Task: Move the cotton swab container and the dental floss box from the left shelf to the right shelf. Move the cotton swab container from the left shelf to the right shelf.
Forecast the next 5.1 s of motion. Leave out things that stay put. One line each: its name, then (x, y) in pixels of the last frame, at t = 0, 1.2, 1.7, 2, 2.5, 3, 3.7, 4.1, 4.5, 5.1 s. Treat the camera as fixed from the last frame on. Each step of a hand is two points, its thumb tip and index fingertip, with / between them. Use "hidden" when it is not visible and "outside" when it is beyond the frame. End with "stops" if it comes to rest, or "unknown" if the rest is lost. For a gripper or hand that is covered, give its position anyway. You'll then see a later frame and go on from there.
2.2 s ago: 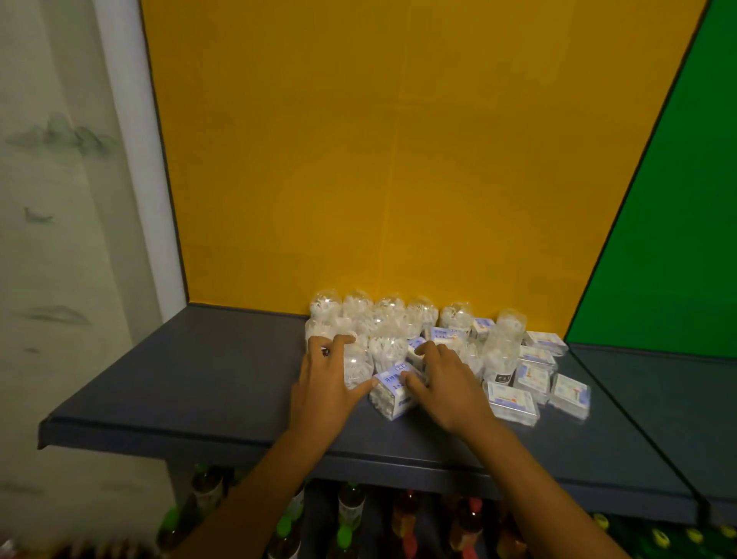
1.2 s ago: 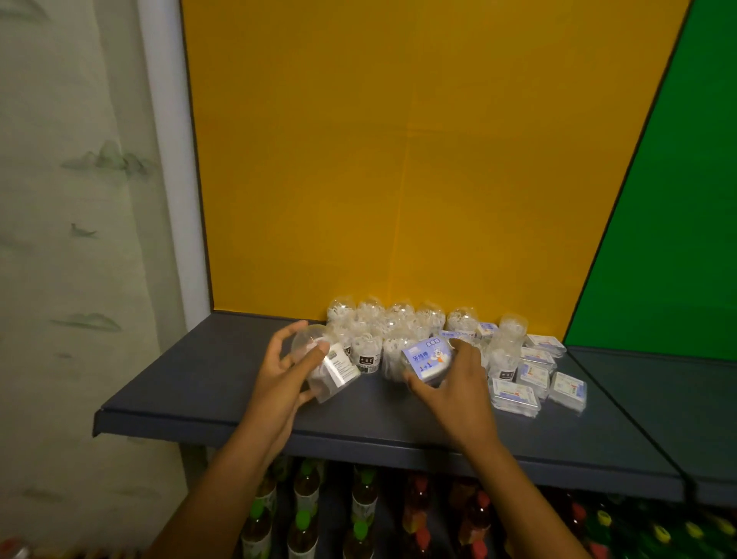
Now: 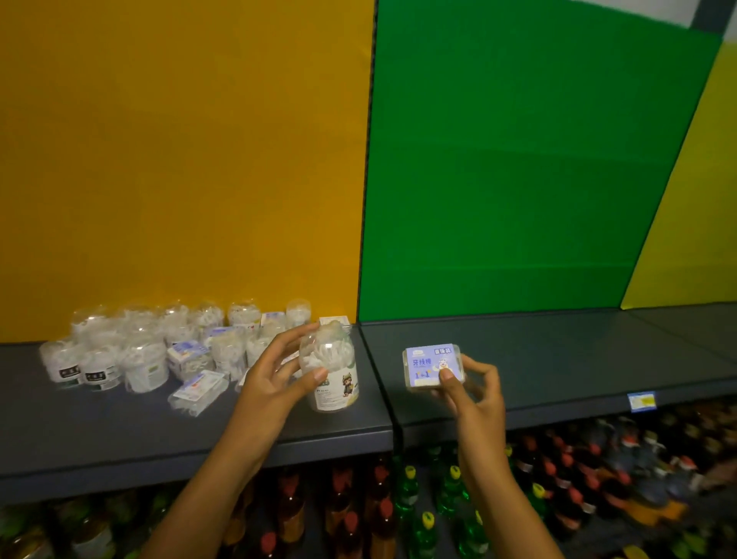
clear cotton swab tub with cartoon label: (330, 368) (398, 311) (392, 314) stops
thick blue-and-white dental floss box: (433, 367) (446, 299) (439, 302) (457, 300) (499, 300) (497, 311) stops
left hand: (325, 372)/(319, 328) (396, 309)/(394, 286) (390, 313)/(387, 290) (396, 293)/(392, 272) (457, 305)/(446, 287) (473, 314)/(458, 288) (467, 307)/(448, 280) (424, 330)/(402, 299) (313, 403)/(274, 365) (121, 430)/(53, 398)
right hand: (444, 373)/(455, 360) (455, 298)/(459, 294) (447, 301)/(449, 298) (465, 298)/(468, 296) (506, 297)/(509, 293) (502, 304)/(500, 304) (500, 295)/(498, 283) (461, 314)/(457, 287) (367, 360)/(357, 320) (199, 367)/(195, 326)

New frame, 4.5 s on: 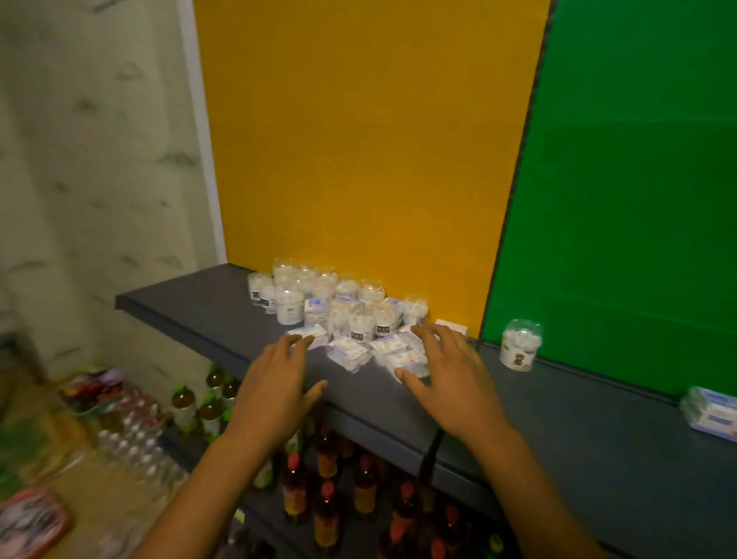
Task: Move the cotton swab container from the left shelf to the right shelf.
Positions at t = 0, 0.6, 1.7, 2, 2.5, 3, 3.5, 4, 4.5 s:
clear round tub with black label: (259, 288) (259, 288) (259, 288) (259, 288) (252, 282) (231, 271) (242, 267) (282, 293) (366, 349)
clear cotton swab tub with white label: (289, 305) (289, 305) (289, 305) (289, 305) (289, 305) (289, 306) (288, 290) (364, 326) (480, 412)
left hand: (327, 377)/(312, 330) (221, 332)/(202, 296) (244, 281)/(249, 261) (254, 289)/(260, 268) (250, 282)/(252, 262) (222, 268)/(221, 249) (232, 267)/(229, 249) (269, 292)/(270, 264) (353, 351)/(355, 313)
right hand: (398, 365)/(414, 323) (280, 312)/(294, 282) (266, 268)/(284, 252) (272, 271)/(290, 258) (275, 275)/(292, 265) (276, 300)/(280, 274) (271, 278)/(292, 258) (332, 302)/(374, 297) (447, 382)/(500, 379)

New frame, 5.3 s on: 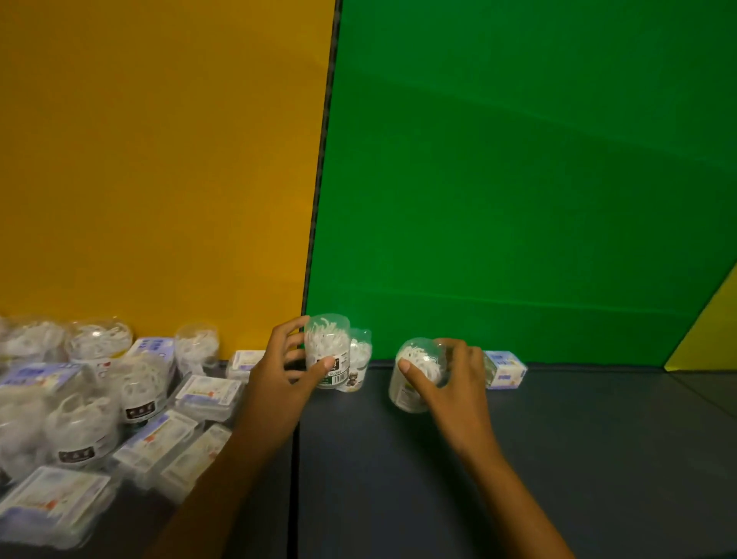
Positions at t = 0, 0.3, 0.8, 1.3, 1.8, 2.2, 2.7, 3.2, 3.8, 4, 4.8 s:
clear round tub with black label: (328, 350) (321, 352) (319, 349) (328, 362) (508, 406) (689, 484) (677, 418) (620, 368) (604, 367) stops
clear cotton swab tub with white label: (417, 375) (394, 361) (383, 358) stops
left hand: (334, 359)/(312, 315) (325, 358)/(303, 320) (323, 356)/(300, 317) (332, 371)/(310, 328) (513, 418)/(500, 362) (699, 501)/(680, 438) (680, 429)/(671, 384) (624, 377)/(614, 342) (603, 379)/(605, 351) (601, 375)/(596, 348) (613, 391)/(583, 359)
right hand: (404, 364)/(432, 345) (384, 351)/(408, 333) (369, 350)/(395, 330) (419, 370)/(438, 339) (598, 440)/(597, 399) outside outside/(732, 421) (673, 390)/(672, 361) (637, 368)/(629, 348) (636, 369)/(623, 351) (667, 382)/(651, 352)

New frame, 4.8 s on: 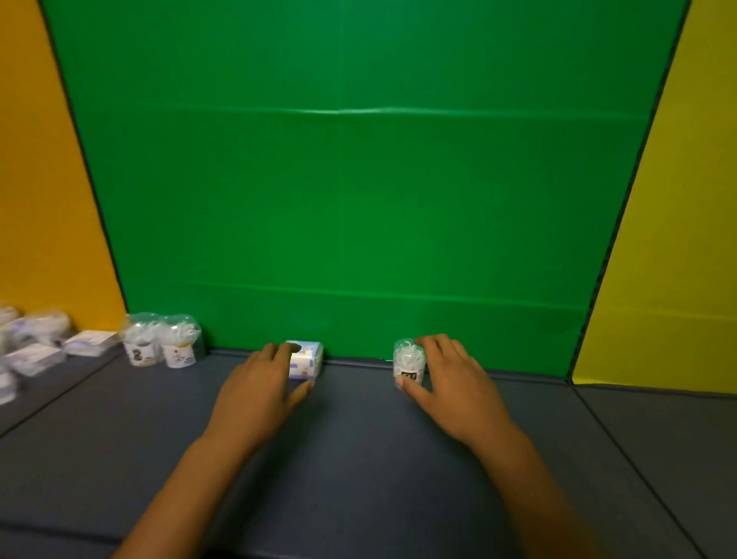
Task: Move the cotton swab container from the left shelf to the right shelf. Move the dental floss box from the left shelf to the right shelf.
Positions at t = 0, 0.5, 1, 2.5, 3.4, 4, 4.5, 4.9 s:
left hand: (314, 376)/(298, 341) outside outside outside outside outside outside outside
right hand: (397, 372)/(414, 341) (126, 479)/(184, 401) outside outside outside outside outside outside

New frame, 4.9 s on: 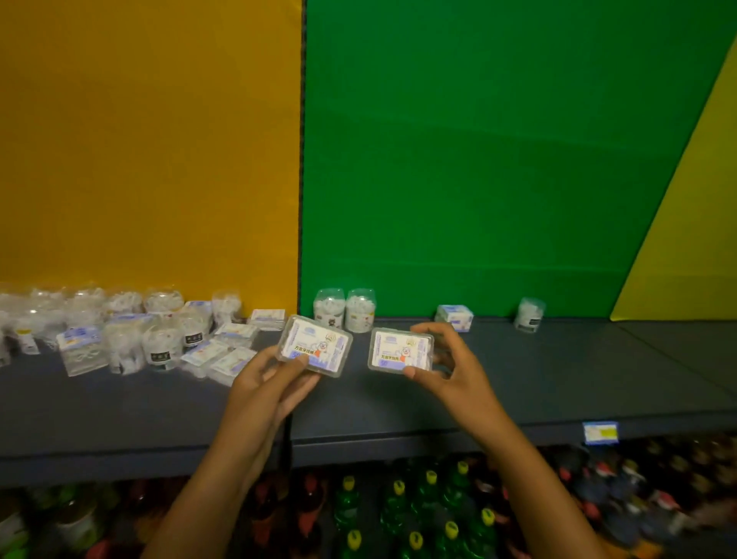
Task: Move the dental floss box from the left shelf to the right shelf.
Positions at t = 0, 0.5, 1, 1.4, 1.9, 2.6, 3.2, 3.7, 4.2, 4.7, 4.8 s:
flat clear dental floss box: (314, 346) (441, 336) (503, 298) (530, 295) (563, 294) (579, 318) (579, 323) stops
flat clear dental floss box: (401, 352) (525, 356) (571, 311) (587, 303) (601, 299) (611, 301) (609, 304) (603, 322) (598, 325) (606, 325) (606, 325)
left hand: (306, 358)/(306, 346) (440, 347)/(433, 334) (501, 302)/(498, 295) (530, 297)/(525, 291) (567, 299)/(554, 292) (585, 317)/(565, 314) (584, 319)/(564, 320) (593, 318)/(574, 305) (602, 318)/(584, 304) (588, 327)/(566, 308) (584, 339)/(559, 318)
right hand: (406, 369)/(413, 336) (539, 368)/(543, 339) (581, 319)/(594, 297) (596, 308)/(608, 290) (612, 301)/(619, 285) (622, 300)/(628, 289) (620, 301)/(625, 290) (615, 312)/(612, 306) (613, 316)/(608, 310) (609, 317)/(601, 298) (607, 326)/(597, 306)

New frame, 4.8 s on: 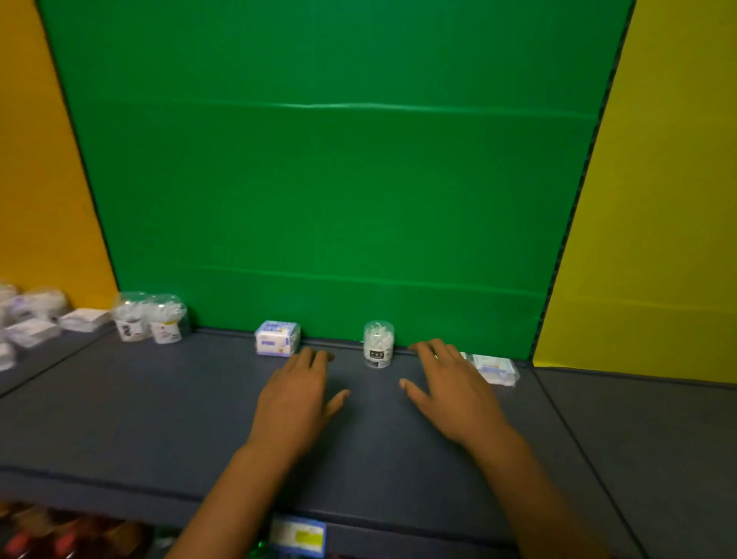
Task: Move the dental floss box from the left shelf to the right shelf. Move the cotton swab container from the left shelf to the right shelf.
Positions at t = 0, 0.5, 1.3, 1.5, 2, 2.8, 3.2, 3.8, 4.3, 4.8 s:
left hand: (349, 388)/(332, 353) (65, 471)/(47, 418) outside outside outside outside outside outside outside outside
right hand: (400, 373)/(411, 341) (165, 429)/(193, 374) outside outside outside outside outside outside outside outside

